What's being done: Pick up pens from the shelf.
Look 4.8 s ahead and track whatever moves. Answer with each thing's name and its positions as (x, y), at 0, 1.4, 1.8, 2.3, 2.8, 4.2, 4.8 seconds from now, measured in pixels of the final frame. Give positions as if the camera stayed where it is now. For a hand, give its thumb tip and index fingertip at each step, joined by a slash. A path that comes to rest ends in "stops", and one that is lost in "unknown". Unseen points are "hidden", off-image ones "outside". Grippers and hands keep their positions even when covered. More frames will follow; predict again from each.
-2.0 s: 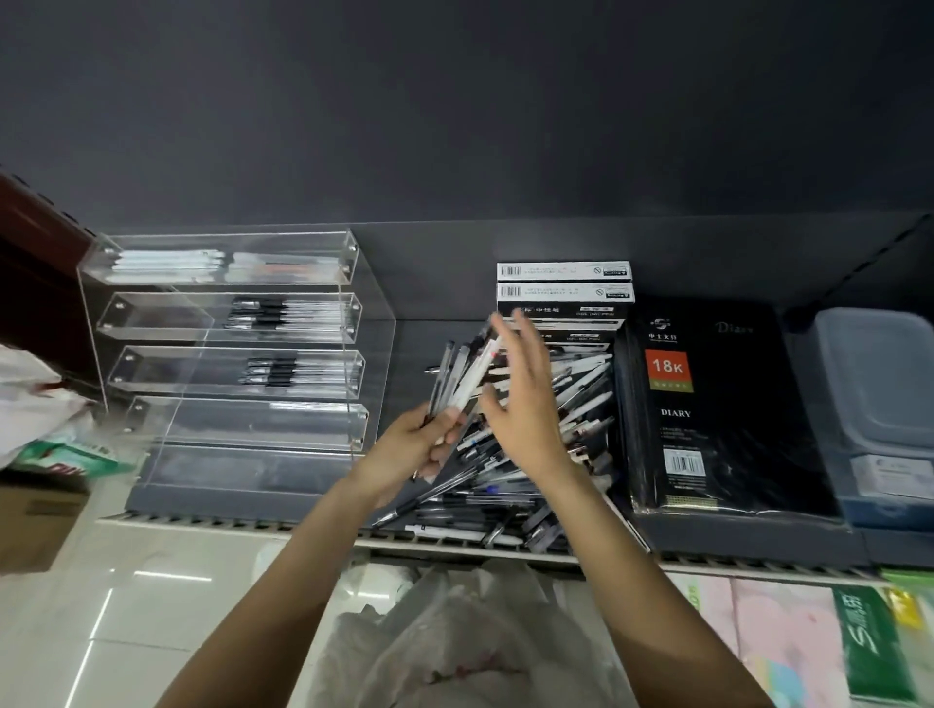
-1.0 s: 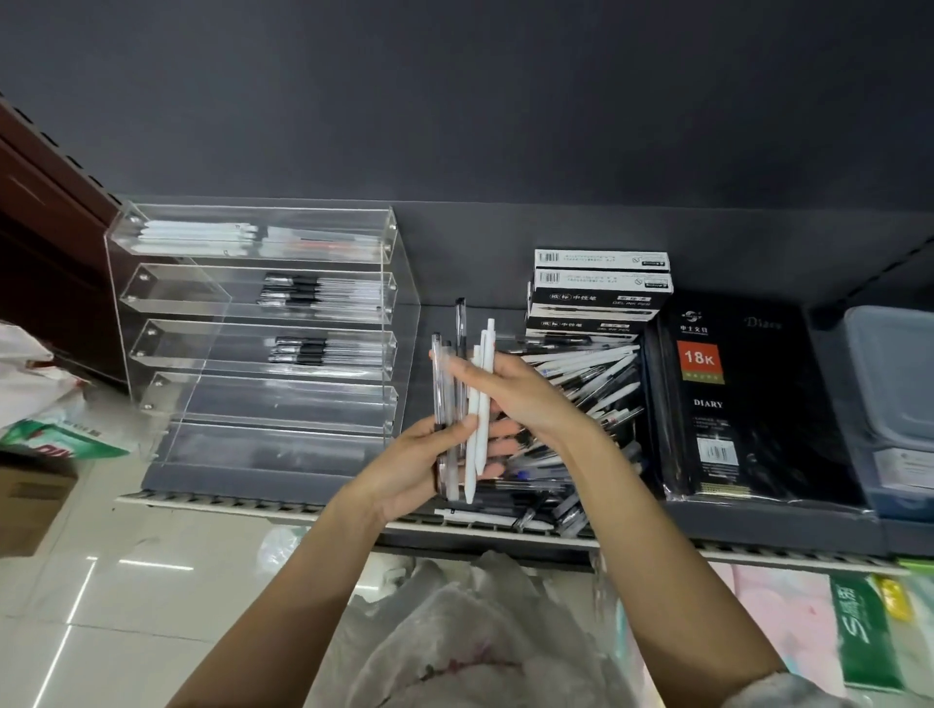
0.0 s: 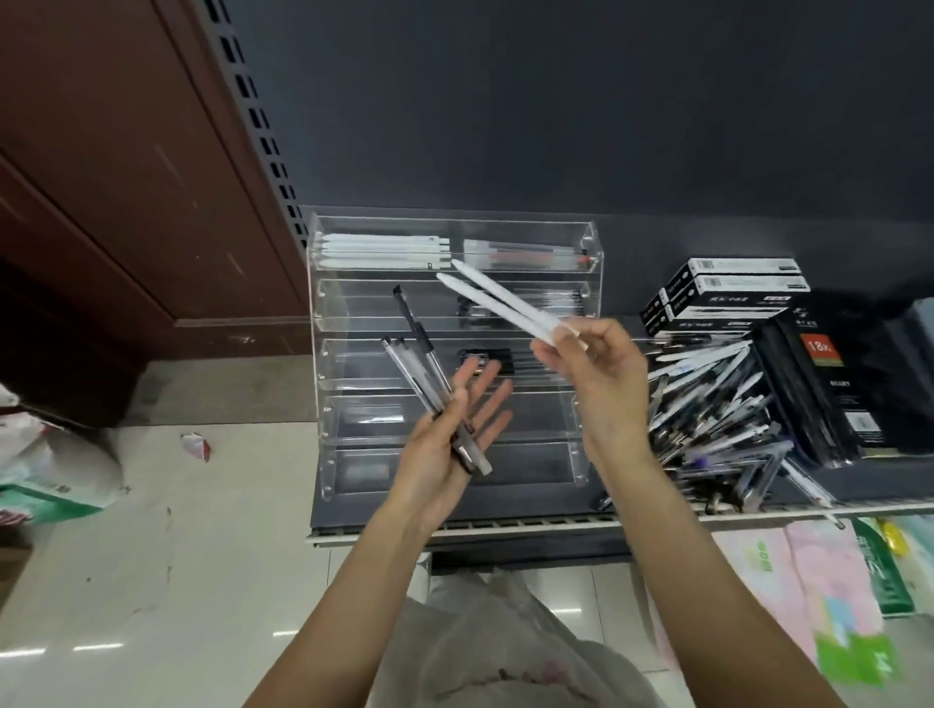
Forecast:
white pen: (518, 304) (520, 447) (539, 454) (566, 428) (566, 430) (590, 362) (599, 424)
white pen with red label: (499, 308) (495, 430) (519, 447) (543, 421) (546, 424) (566, 361) (573, 420)
frosted translucent pen: (426, 390) (469, 438) (498, 441) (532, 404) (587, 348) (554, 349) (568, 398)
clear pen with black grip: (416, 387) (459, 423) (492, 438) (523, 417) (570, 365) (543, 351) (560, 398)
clear pen with black grip: (430, 358) (472, 406) (505, 425) (539, 402) (556, 398) (531, 341) (543, 383)
left hand: (465, 387)/(480, 359) (508, 441)/(529, 421) (531, 450)/(550, 434) (544, 434)/(562, 457) (538, 435)/(557, 451) (570, 387)/(594, 397) (577, 431)/(594, 431)
right hand: (553, 335)/(557, 328) (479, 388)/(438, 357) (496, 407)/(484, 403) (552, 373)/(534, 373) (629, 318)/(617, 317) (583, 443)/(573, 425) (566, 388)/(548, 382)

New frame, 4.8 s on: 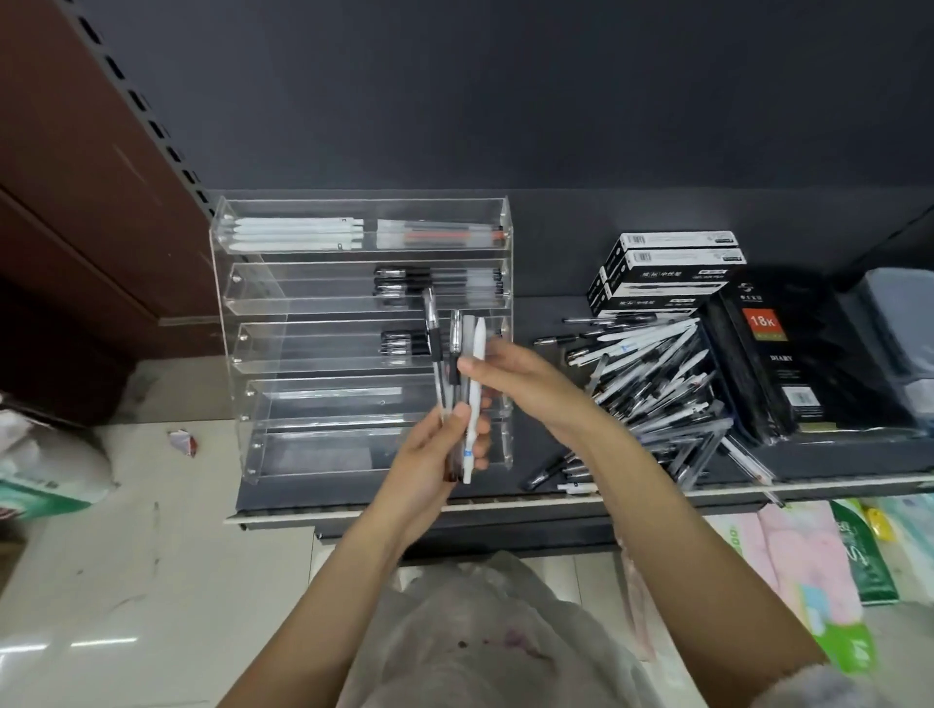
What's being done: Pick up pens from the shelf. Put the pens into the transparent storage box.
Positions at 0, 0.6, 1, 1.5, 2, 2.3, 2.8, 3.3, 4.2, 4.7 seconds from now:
white pen: (476, 394) (432, 445) (392, 416) (300, 276) (296, 308) (312, 312) stops
white pen with red label: (468, 394) (423, 453) (376, 434) (258, 393) (237, 374) (239, 365) (236, 341) (249, 347) (301, 297) (300, 296)
frosted translucent pen: (463, 372) (410, 434) (349, 404) (226, 377) (201, 352) (205, 346) (205, 321) (192, 327) (237, 353) (281, 328)
clear pen with black grip: (454, 372) (399, 422) (337, 412) (216, 388) (192, 368) (197, 358) (197, 336) (196, 346) (233, 369) (261, 339)
clear pen with black grip: (436, 358) (389, 423) (328, 414) (197, 391) (177, 372) (180, 363) (185, 343) (180, 348) (213, 362) (245, 341)
left hand: (468, 404)/(492, 405) (443, 462)/(469, 456) (391, 426)/(416, 416) (256, 375)/(281, 350) (233, 358)/(256, 332) (229, 346)/(263, 322) (253, 329)/(277, 318) (237, 323)/(248, 316) (248, 349)/(271, 322) (300, 327)/(329, 304)
right hand: (456, 361)/(450, 358) (366, 437)/(370, 459) (330, 414)/(339, 414) (302, 281)/(293, 277) (305, 284)/(284, 296) (288, 289)/(281, 290) (259, 379)/(265, 356) (309, 364)/(300, 356) (343, 276)/(342, 283) (302, 353)/(301, 337)

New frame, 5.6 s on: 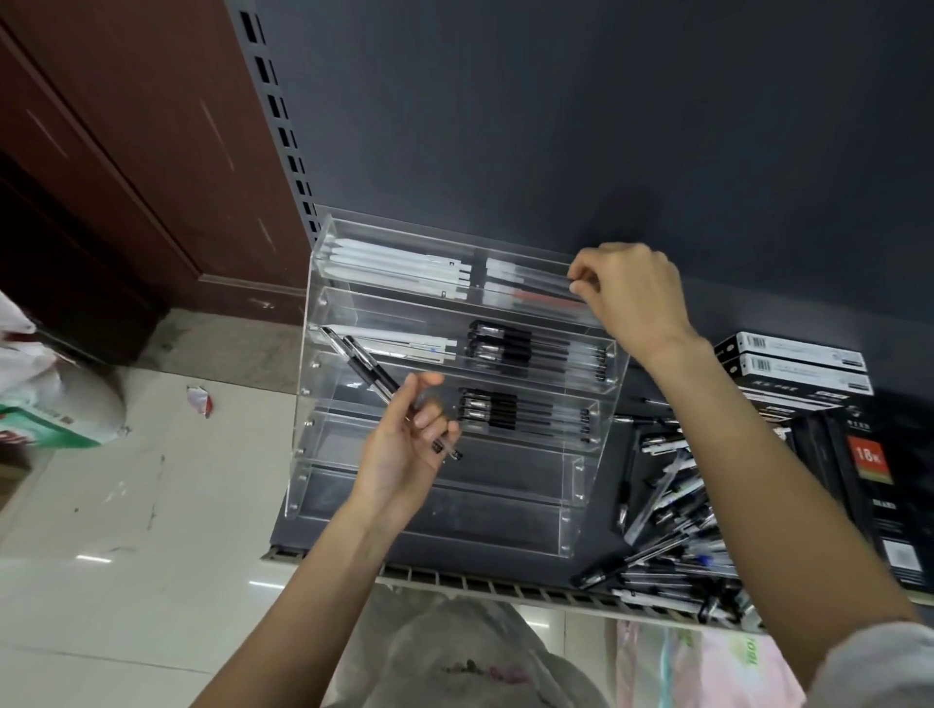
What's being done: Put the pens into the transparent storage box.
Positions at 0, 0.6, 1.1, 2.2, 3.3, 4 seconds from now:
frosted translucent pen: (528, 274) (524, 281) (549, 285) stops
clear pen with black grip: (394, 387) (397, 392) (399, 384) (515, 406) (525, 423) (525, 423)
clear pen with black grip: (379, 385) (382, 391) (381, 388) (412, 447) (519, 407) (524, 411)
left hand: (415, 376)/(436, 382) (420, 381)/(448, 383) (413, 376)/(451, 353) (427, 455)/(441, 445) (472, 408)/(486, 400) (477, 407)/(492, 396)
right hand: (574, 278)/(573, 276) (574, 271)/(550, 271) (430, 431)/(430, 424) (556, 425)/(546, 422) (588, 419)/(569, 412) (564, 412)/(557, 405)

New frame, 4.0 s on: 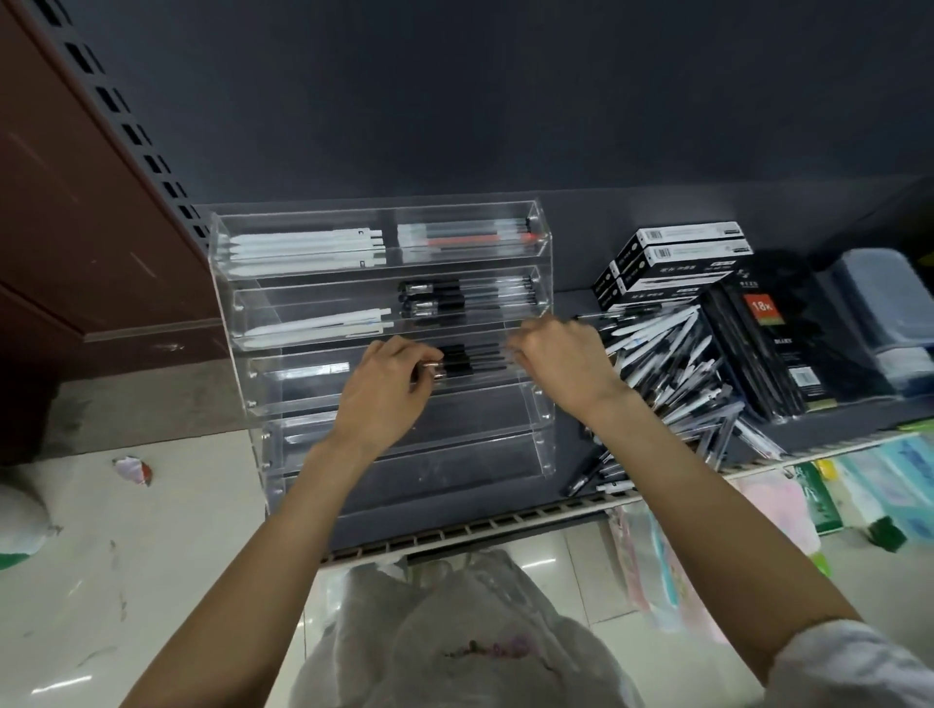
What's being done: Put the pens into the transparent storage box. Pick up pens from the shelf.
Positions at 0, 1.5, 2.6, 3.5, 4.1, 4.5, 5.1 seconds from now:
white pen with blue label: hidden hidden (650, 328) (660, 356) (498, 351) (436, 353) (448, 352)
frosted translucent pen: hidden hidden (623, 345) (646, 398) (480, 400) (443, 405) (468, 395)
clear pen with black grip: hidden hidden hidden (675, 387) (526, 397) (576, 335) (492, 385)
clear pen with black cap: hidden hidden hidden (668, 435) (502, 450) (645, 336) (517, 388)
left hand: (429, 364)/(440, 351) (617, 392)/(581, 364) (628, 359)/(627, 383) (675, 384)/(674, 406) (501, 382)/(524, 407) (453, 364)/(488, 359) (464, 349)/(483, 329)
right hand: (511, 344)/(503, 341) (665, 457)/(653, 400) (696, 406)/(679, 377) (646, 335)/(615, 346) (498, 364)/(516, 378) (654, 292)/(662, 316) (548, 416)/(554, 413)

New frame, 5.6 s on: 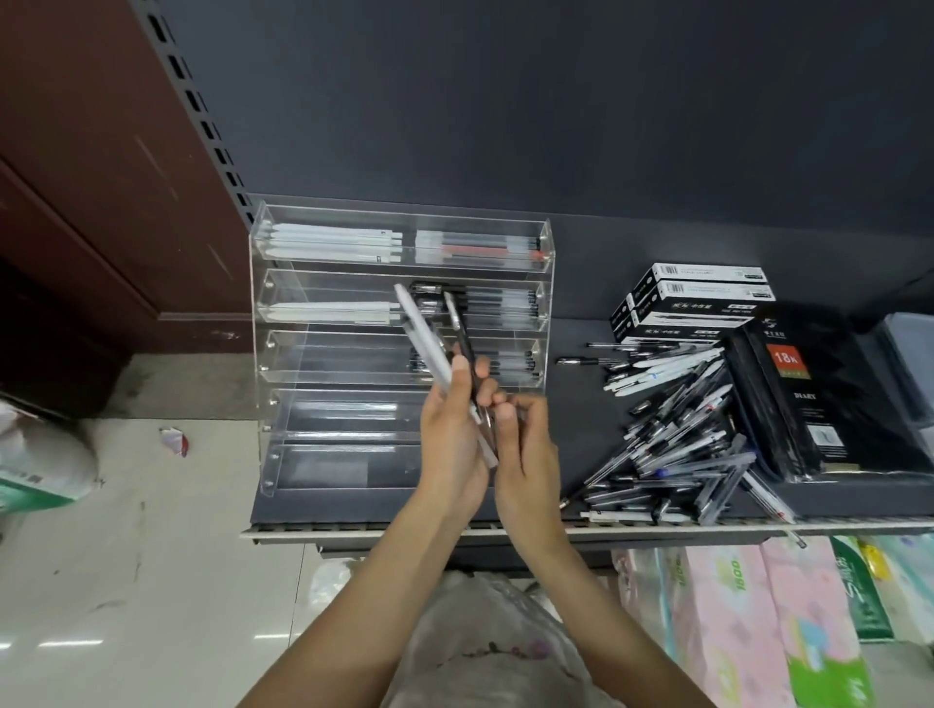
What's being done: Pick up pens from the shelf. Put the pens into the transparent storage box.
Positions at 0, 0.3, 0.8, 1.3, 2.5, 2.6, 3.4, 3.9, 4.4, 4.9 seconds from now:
white pen with blue label: (428, 340) (452, 338) (481, 359) (432, 348) (257, 388) (269, 382) (367, 276) (339, 300) stops
frosted translucent pen: (441, 382) (446, 372) (503, 375) (488, 365) (275, 375) (283, 366) (299, 376) (294, 374) (295, 367) (308, 360)
clear pen with black grip: (455, 365) (470, 364) (490, 393) (463, 380) (282, 393) (291, 383) (309, 392) (297, 397) (298, 389) (311, 380)
clear pen with black cap: (466, 350) (484, 364) (494, 400) (471, 385) (284, 398) (294, 386) (311, 391) (288, 381) (290, 376) (304, 366)
left hand: (461, 352)/(477, 351) (471, 371)/(491, 385) (472, 380)/(517, 399) (461, 355)/(483, 349) (299, 389)/(303, 373) (313, 386)/(318, 367) (298, 359)/(307, 367) (291, 360)/(307, 353) (290, 356)/(310, 337) (309, 346)/(327, 324)
right hand: (503, 403)/(494, 415) (497, 369)/(508, 346) (510, 307)/(505, 305) (517, 408)/(518, 372) (316, 437)/(309, 413) (317, 428)/(324, 416) (421, 273)/(419, 264) (412, 288)/(402, 295) (391, 279)/(383, 291) (330, 371)/(334, 359)

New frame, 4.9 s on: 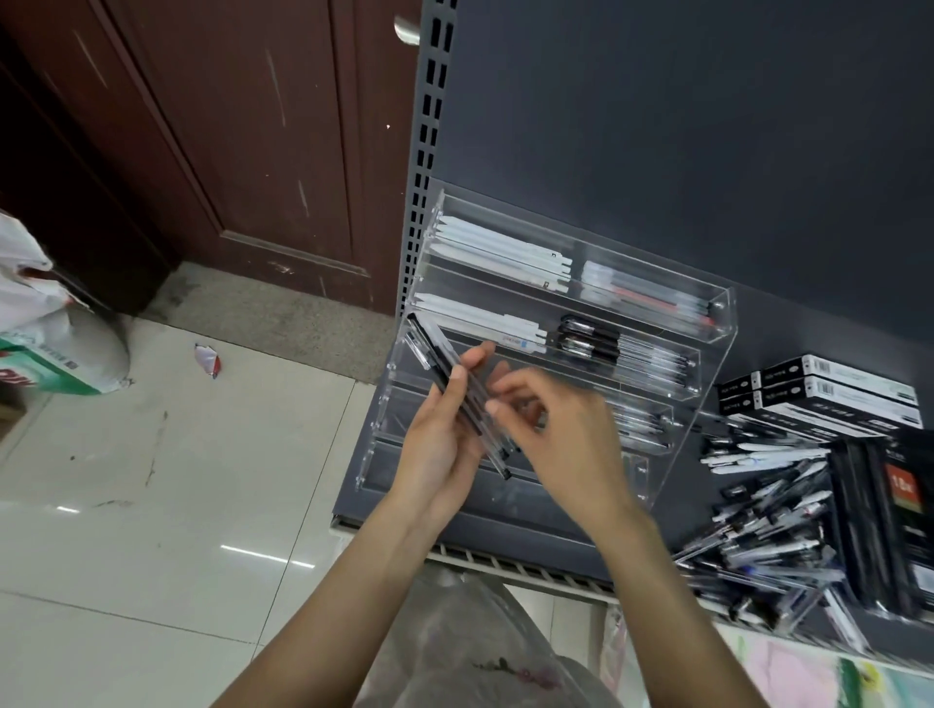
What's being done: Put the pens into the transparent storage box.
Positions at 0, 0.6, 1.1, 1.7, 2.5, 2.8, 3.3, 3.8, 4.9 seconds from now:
frosted translucent pen: (467, 387) (668, 299) (633, 286) (649, 291) stops
clear pen with black grip: (454, 401) (494, 403) (498, 400) (504, 407) (598, 396) (587, 403) (591, 403) (614, 420) (614, 420)
clear pen with black cap: (457, 390) (499, 389) (500, 388) (508, 395) (523, 444) (531, 445) (548, 429) (617, 391) (592, 400)
left hand: (466, 369)/(493, 352) (501, 366)/(532, 353) (506, 367)/(529, 362) (509, 374)/(534, 370) (531, 433)/(518, 403) (505, 415)/(524, 417) (520, 407)/(528, 408) (574, 395)/(563, 384) (542, 401)/(543, 383)
right hand: (487, 405)/(491, 391) (704, 338)/(700, 329) (671, 295)/(661, 292) (601, 362)/(587, 349) (637, 420)/(631, 408) (648, 437)/(633, 429) (663, 411)/(624, 398) (655, 420)/(655, 408) (651, 437)/(634, 422)

